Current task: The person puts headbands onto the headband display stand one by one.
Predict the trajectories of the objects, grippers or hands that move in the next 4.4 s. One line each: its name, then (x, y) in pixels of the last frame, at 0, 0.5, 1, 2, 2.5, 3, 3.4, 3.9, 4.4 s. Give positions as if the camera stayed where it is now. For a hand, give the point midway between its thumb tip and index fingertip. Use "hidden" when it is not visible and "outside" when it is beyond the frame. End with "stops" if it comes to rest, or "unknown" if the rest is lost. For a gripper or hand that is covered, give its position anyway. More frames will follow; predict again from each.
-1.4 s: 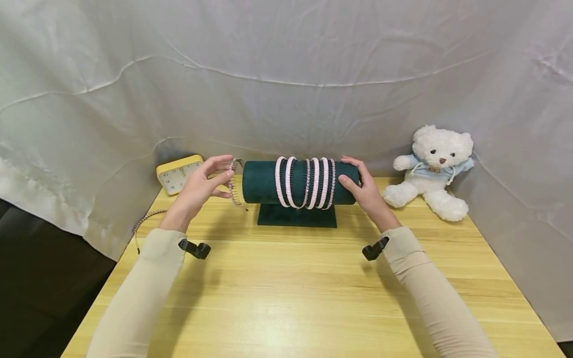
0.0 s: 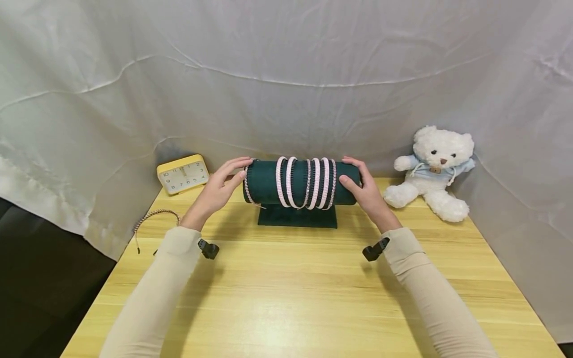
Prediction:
thin beaded headband: (246, 179) (257, 180) (268, 179) stops
thin beaded headband: (155, 212) (155, 212) (155, 212) (155, 212) (155, 212) (155, 212) (176, 230) (189, 233) (203, 221)
left hand: (250, 166) (262, 166) (273, 167) (221, 168) (185, 194) (184, 212) (187, 218) (202, 220) (211, 218)

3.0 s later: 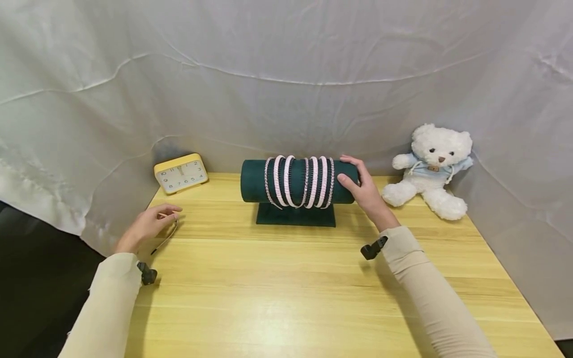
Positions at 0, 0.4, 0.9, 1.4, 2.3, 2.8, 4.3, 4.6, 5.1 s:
thin beaded headband: (172, 228) (173, 229) (185, 232) (200, 219) (182, 212) (182, 214) (178, 216) (178, 218) (176, 221)
left hand: (182, 211) (185, 217) (200, 219) (209, 217) (173, 214) (175, 218) (175, 218) (176, 218) (176, 225)

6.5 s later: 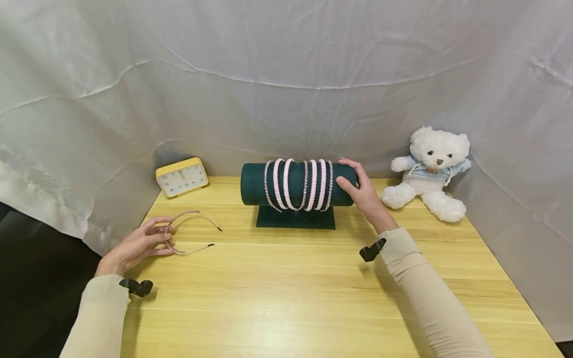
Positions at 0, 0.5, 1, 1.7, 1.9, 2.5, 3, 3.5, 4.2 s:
thin beaded headband: (168, 227) (168, 227) (176, 211) (201, 187) (212, 182) (239, 181) (246, 181) stops
left hand: (174, 228) (173, 225) (182, 203) (210, 176) (221, 171) (247, 168) (253, 168) (248, 166) (254, 168)

